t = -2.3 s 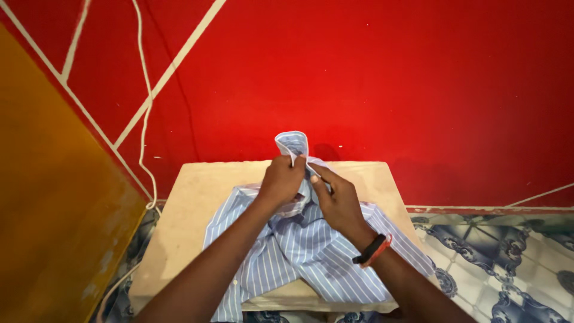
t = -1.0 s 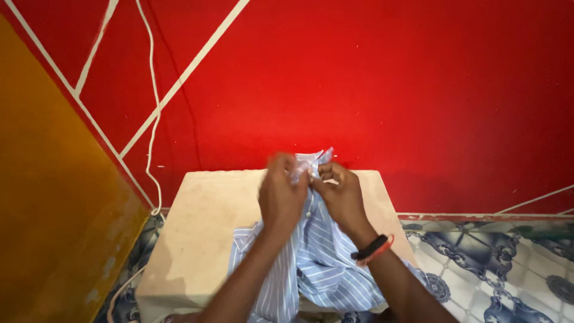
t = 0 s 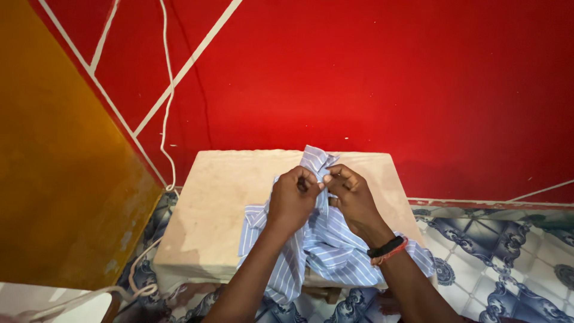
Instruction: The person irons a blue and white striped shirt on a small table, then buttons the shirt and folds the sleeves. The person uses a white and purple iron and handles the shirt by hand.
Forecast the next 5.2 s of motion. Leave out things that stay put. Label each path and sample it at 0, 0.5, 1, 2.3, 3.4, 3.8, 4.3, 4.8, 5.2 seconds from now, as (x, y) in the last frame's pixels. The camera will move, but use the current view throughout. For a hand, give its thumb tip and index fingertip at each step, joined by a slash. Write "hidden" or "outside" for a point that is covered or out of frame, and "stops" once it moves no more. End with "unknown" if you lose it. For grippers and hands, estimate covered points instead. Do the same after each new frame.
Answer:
left hand: (321, 181)/(312, 184) (313, 178)/(310, 178) (311, 182)/(311, 180) (316, 180)/(307, 176) (316, 186)/(308, 184) (318, 186)/(312, 182) (316, 187)/(308, 186) (317, 189)/(309, 191) (321, 194)/(310, 188)
right hand: (327, 177)/(324, 175) (322, 182)/(321, 179) (319, 187)/(317, 183) (320, 185)/(327, 177) (325, 186)/(326, 184) (325, 192)/(328, 184) (325, 190)/(328, 188) (327, 195)/(330, 188) (327, 194)/(329, 188)

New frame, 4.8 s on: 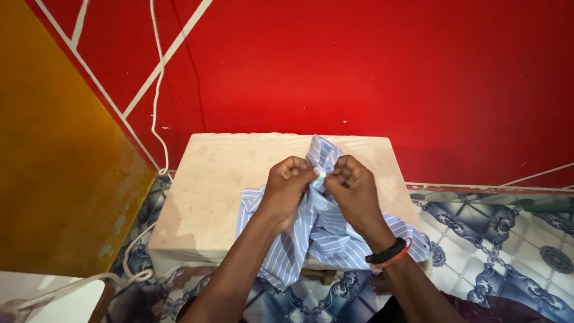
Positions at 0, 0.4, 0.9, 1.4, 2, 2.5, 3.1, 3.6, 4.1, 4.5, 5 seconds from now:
left hand: (317, 172)/(309, 174) (320, 178)/(310, 171) (326, 175)/(312, 170) (326, 172)/(311, 170) (318, 195)/(313, 188) (317, 191)/(313, 189) (320, 193)/(319, 192) (321, 192)/(321, 193) (325, 190)/(325, 195) (318, 190)/(312, 183) (317, 188)/(310, 188)
right hand: (327, 179)/(330, 171) (327, 178)/(330, 172) (330, 176)/(333, 180) (331, 177)/(332, 174) (334, 183)/(334, 170) (328, 190)/(333, 185) (326, 196)/(328, 195) (327, 196)/(329, 194) (330, 195)/(330, 191) (322, 198)/(327, 196) (328, 197)/(326, 193)

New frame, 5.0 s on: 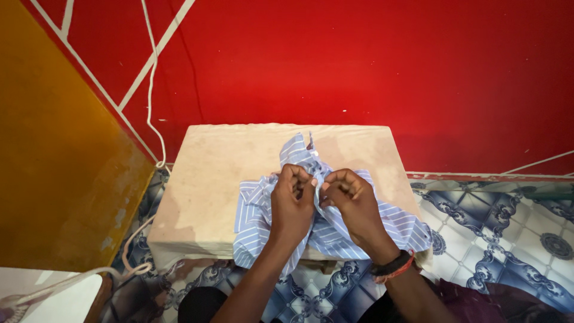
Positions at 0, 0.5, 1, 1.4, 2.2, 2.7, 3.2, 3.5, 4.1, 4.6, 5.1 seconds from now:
left hand: (316, 179)/(309, 179) (318, 184)/(309, 182) (316, 182)/(307, 183) (313, 178)/(303, 175) (316, 200)/(320, 201) (320, 198)/(317, 201) (319, 196)/(314, 203) (321, 196)/(320, 204) (325, 194)/(322, 198) (317, 195)/(313, 201) (315, 193)/(305, 188)
right hand: (327, 188)/(324, 184) (325, 185)/(329, 181) (324, 189)/(324, 190) (321, 195)/(326, 187) (329, 192)/(331, 189) (326, 202)/(328, 190) (329, 199)/(336, 187) (326, 201)/(337, 189) (325, 197)/(343, 190) (328, 204)/(342, 193) (328, 203)/(329, 197)

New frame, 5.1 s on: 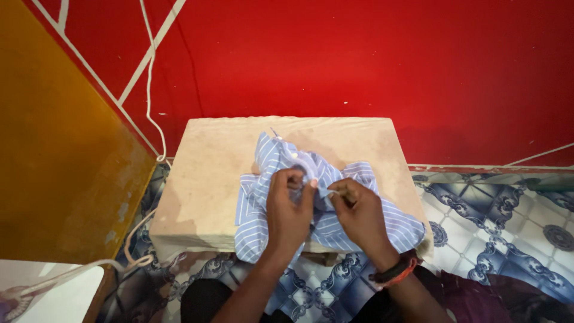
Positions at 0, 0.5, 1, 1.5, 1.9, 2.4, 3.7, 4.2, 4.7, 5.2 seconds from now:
left hand: (315, 186)/(305, 181) (315, 204)/(313, 201) (316, 204)/(313, 204) (318, 204)/(312, 208) (318, 205)/(311, 206) (319, 202)/(306, 200) (315, 216)/(306, 205) (321, 216)/(319, 214) (321, 219)/(319, 215) (322, 219)/(317, 219)
right hand: (329, 196)/(329, 191) (326, 201)/(330, 203) (327, 206)/(326, 204) (325, 206)/(324, 202) (322, 209)/(321, 203) (322, 204)/(327, 204) (330, 197)/(331, 194) (329, 210)/(329, 207) (329, 216)/(331, 205) (330, 217)/(337, 204)

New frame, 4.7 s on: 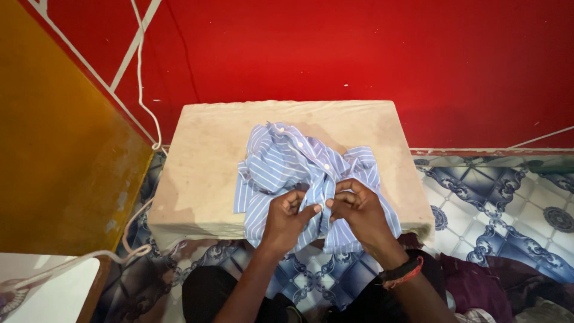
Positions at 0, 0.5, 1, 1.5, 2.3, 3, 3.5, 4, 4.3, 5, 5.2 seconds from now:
left hand: (320, 207)/(318, 202) (321, 207)/(316, 206) (320, 205)/(315, 209) (320, 204)/(320, 208) (323, 198)/(318, 201) (318, 198)/(318, 209) (316, 200)/(317, 212) (314, 201)/(315, 201) (314, 205)/(315, 206) (306, 208)/(306, 206) (303, 207)/(304, 203)
right hand: (328, 203)/(330, 192) (329, 205)/(336, 191) (327, 208)/(331, 196) (326, 208)/(331, 198) (324, 202)/(342, 195) (322, 209)/(324, 208) (322, 209)/(324, 210) (328, 200)/(330, 202) (323, 206)/(331, 199) (327, 220)/(339, 201) (328, 217)/(342, 207)

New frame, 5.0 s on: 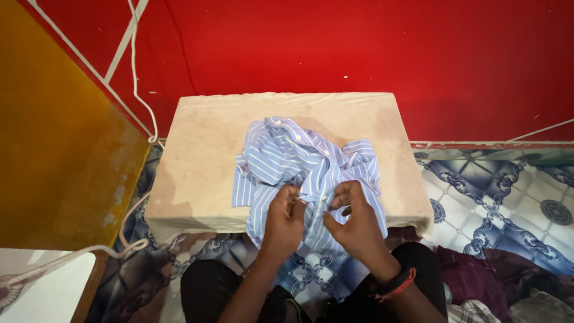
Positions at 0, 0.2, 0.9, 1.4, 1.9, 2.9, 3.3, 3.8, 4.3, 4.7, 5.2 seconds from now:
left hand: (304, 201)/(304, 199) (302, 199)/(302, 196) (314, 221)/(316, 214) (321, 220)/(320, 206) (322, 217)/(314, 218) (312, 209)/(309, 208) (318, 244)/(312, 234) (326, 220)/(322, 218) (329, 203)/(317, 204) (329, 202)/(305, 200) (332, 202)/(310, 200)
right hand: (326, 212)/(339, 194) (328, 210)/(342, 200) (338, 209)/(344, 193) (336, 207)/(338, 204) (336, 213)/(334, 207) (345, 220)/(344, 210) (342, 220)/(342, 227) (350, 208)/(348, 209) (336, 203)/(340, 203) stops

